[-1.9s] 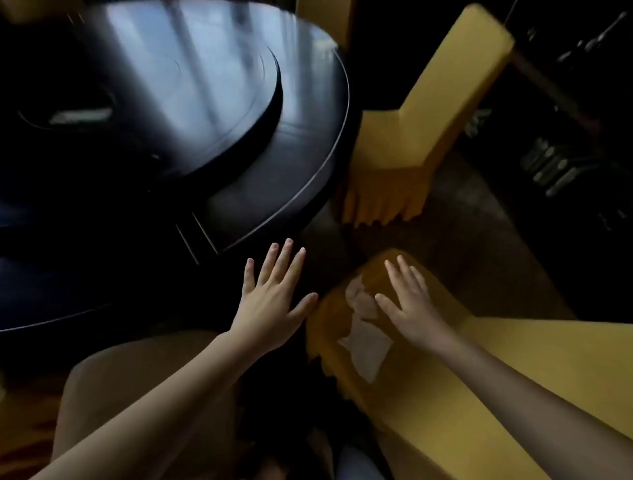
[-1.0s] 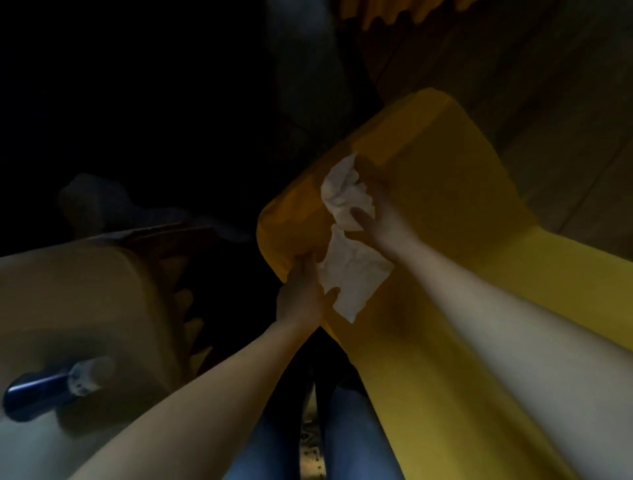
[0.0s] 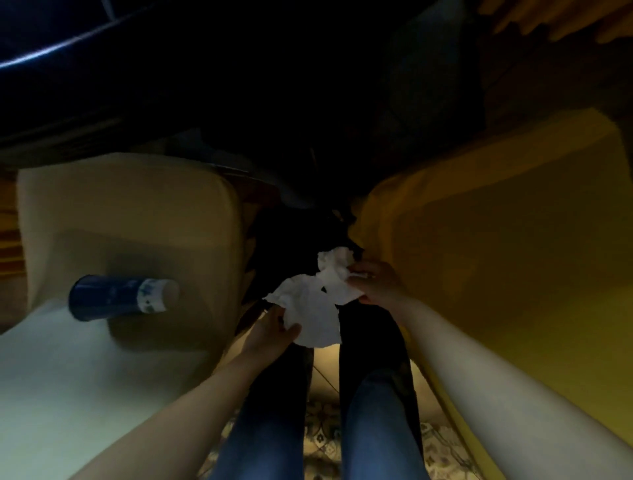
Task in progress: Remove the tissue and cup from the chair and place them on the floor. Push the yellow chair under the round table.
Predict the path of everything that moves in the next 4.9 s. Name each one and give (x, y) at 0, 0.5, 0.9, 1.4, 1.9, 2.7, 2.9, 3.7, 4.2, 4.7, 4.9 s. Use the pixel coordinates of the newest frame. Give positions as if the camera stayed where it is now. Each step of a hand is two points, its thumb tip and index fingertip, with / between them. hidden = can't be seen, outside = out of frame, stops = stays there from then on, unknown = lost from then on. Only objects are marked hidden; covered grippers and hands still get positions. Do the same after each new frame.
blue and white paper cup: (123, 297) (123, 297) (123, 297) (184, 298) (290, 298) hidden hidden hidden hidden hidden hidden
yellow covered chair: (524, 317) (524, 317) (524, 317) (524, 317) (524, 317) (524, 317) (524, 317) (524, 317) (524, 317) (513, 285) (513, 282)
left hand: (300, 324)/(290, 311) (248, 313)/(247, 309) (74, 306)/(51, 302) (135, 320)/(143, 306) (254, 323)/(257, 314) (352, 368)/(317, 320) (362, 449)/(324, 385) unknown
right hand: (345, 277)/(345, 270) (295, 292)/(298, 278) (196, 298)/(195, 294) (215, 304)/(216, 294) (320, 288)/(324, 271) (371, 352)/(375, 303) (402, 419)/(395, 362) unknown

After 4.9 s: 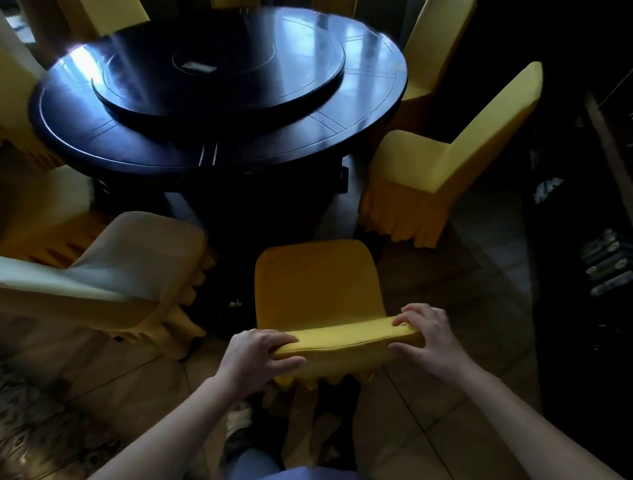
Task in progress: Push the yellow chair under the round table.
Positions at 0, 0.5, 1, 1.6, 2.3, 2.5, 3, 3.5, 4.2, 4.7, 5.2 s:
yellow covered chair: (331, 319) (330, 311) (335, 305) (341, 296) (320, 265) (320, 258) (316, 240) (312, 225) (308, 233) (342, 193) (342, 193)
left hand: (306, 357)/(300, 336) (314, 337)/(300, 327) (327, 320)/(306, 318) (327, 289)/(307, 290) (314, 230)/(295, 239) (313, 219)/(294, 229) (308, 187)/(289, 199) (311, 165)/(292, 179) (362, 169)/(351, 166) (493, 131)/(486, 115) (557, 123)/(554, 103)
right hand: (389, 345)/(391, 323) (393, 323)/(395, 304) (403, 303)/(411, 291) (401, 286)/(407, 275) (375, 222)/(383, 215) (372, 212)/(379, 206) (360, 184)/(367, 180) (362, 164)/(367, 161) (378, 167)/(375, 154) (489, 136)/(495, 120) (569, 128)/(579, 112)

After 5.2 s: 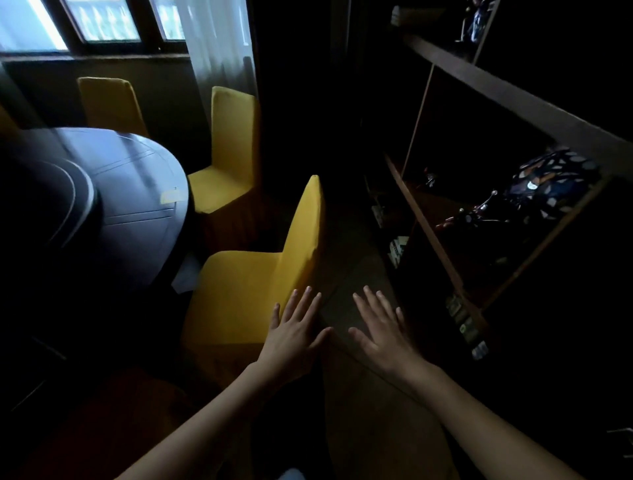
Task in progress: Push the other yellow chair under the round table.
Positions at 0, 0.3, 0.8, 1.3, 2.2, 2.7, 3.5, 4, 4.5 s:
yellow covered chair: (267, 292) (267, 292) (267, 292) (267, 292) (273, 287) (247, 289) (221, 287) stops
left hand: (329, 326)/(319, 288) (349, 287)/(338, 255) (343, 226)/(329, 207) (316, 215)/(297, 204) (323, 217)/(308, 222) (284, 216)/(268, 232) (230, 216)/(217, 233) stops
right hand: (349, 324)/(355, 289) (365, 295)/(371, 267) (359, 223)/(360, 202) (329, 204)/(321, 187) (320, 193)/(306, 199) (286, 191)/(274, 198) (238, 192)/(232, 197) (238, 198)/(231, 196) (238, 198)/(231, 187)

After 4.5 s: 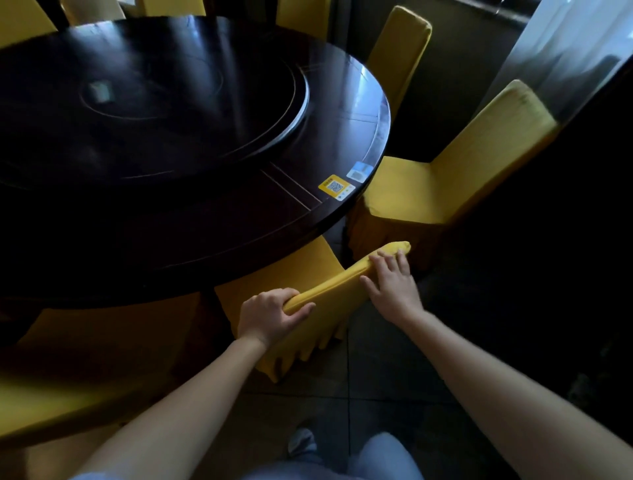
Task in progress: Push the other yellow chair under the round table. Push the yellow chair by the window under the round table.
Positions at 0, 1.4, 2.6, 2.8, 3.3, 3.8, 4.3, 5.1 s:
yellow covered chair: (307, 300) (375, 233) stops
yellow covered chair: (435, 193) (435, 193) (435, 193) (435, 193) (435, 193) (431, 188) (427, 189) (404, 188)
left hand: (313, 300)/(301, 295) (586, 259)/(587, 221) (576, 137)/(571, 114) (571, 126)/(562, 105) (565, 106)/(542, 94) (550, 121)/(526, 121) (555, 115)/(528, 131) (515, 108)/(486, 132)
right hand: (361, 275)/(372, 250) (595, 264)/(615, 241) (590, 138)/(598, 124) (579, 125)/(582, 111) (561, 100)/(552, 85) (554, 109)/(534, 88) (538, 108)/(516, 104) (508, 101)/(480, 106)

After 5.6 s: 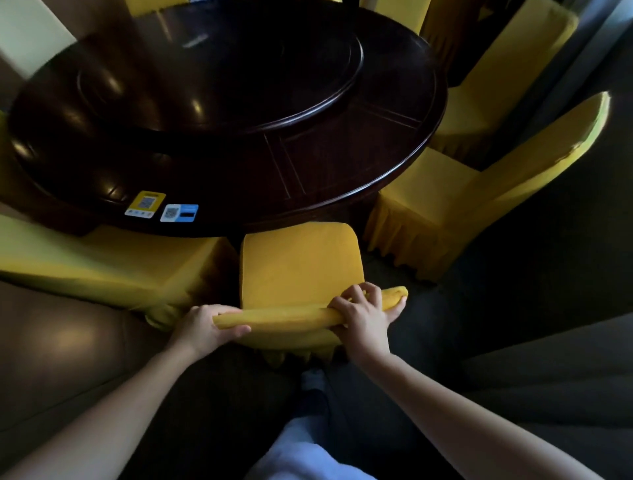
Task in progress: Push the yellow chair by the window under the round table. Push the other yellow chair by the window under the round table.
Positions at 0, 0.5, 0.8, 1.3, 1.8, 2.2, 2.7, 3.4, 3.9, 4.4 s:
yellow covered chair: (305, 302) (294, 299) (306, 287) (306, 273) (309, 274) (302, 273) (283, 274) stops
left hand: (246, 327)/(244, 316) (223, 318)/(227, 307) (277, 287)/(271, 288) (286, 254)/(280, 263) (293, 249)/(285, 254) (358, 215)/(356, 223) (474, 211)/(468, 185) (578, 184)/(559, 160) (601, 146)/(583, 129) (606, 138)/(578, 130)
right hand: (332, 330)/(332, 313) (314, 321)/(311, 304) (343, 272)/(340, 254) (332, 238)/(339, 228) (333, 235)/(340, 223) (364, 220)/(362, 207) (486, 207)/(498, 183) (600, 179)/(614, 157) (602, 138)/(603, 118) (602, 131)/(595, 102)

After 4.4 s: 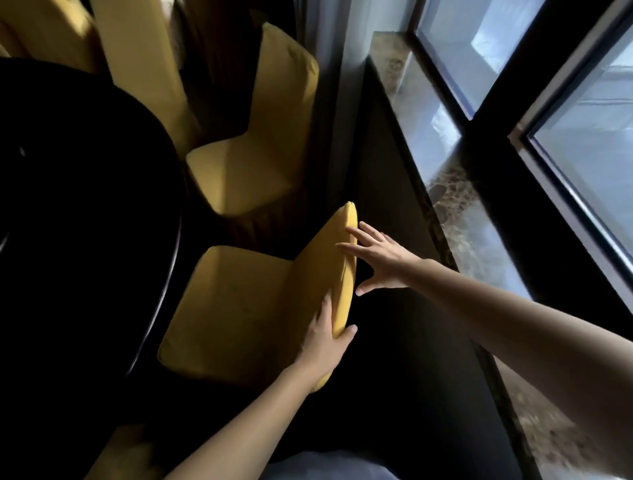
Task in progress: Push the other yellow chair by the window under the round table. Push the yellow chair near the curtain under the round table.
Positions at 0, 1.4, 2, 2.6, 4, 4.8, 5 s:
yellow covered chair: (282, 307) (236, 303) (214, 310) (213, 314) (240, 195) hidden hidden
left hand: (357, 321)/(330, 289) (257, 332)/(241, 305) (208, 341)/(195, 315) (190, 326)/(197, 320) (297, 115)/(281, 94) (294, 66)/(282, 57) (295, 60)/(282, 49)
right hand: (355, 294)/(337, 241) (267, 297)/(253, 271) (225, 303)/(214, 275) (226, 305)/(215, 264) (303, 117)/(302, 96) (297, 58)/(293, 38) (284, 44)/(278, 26)

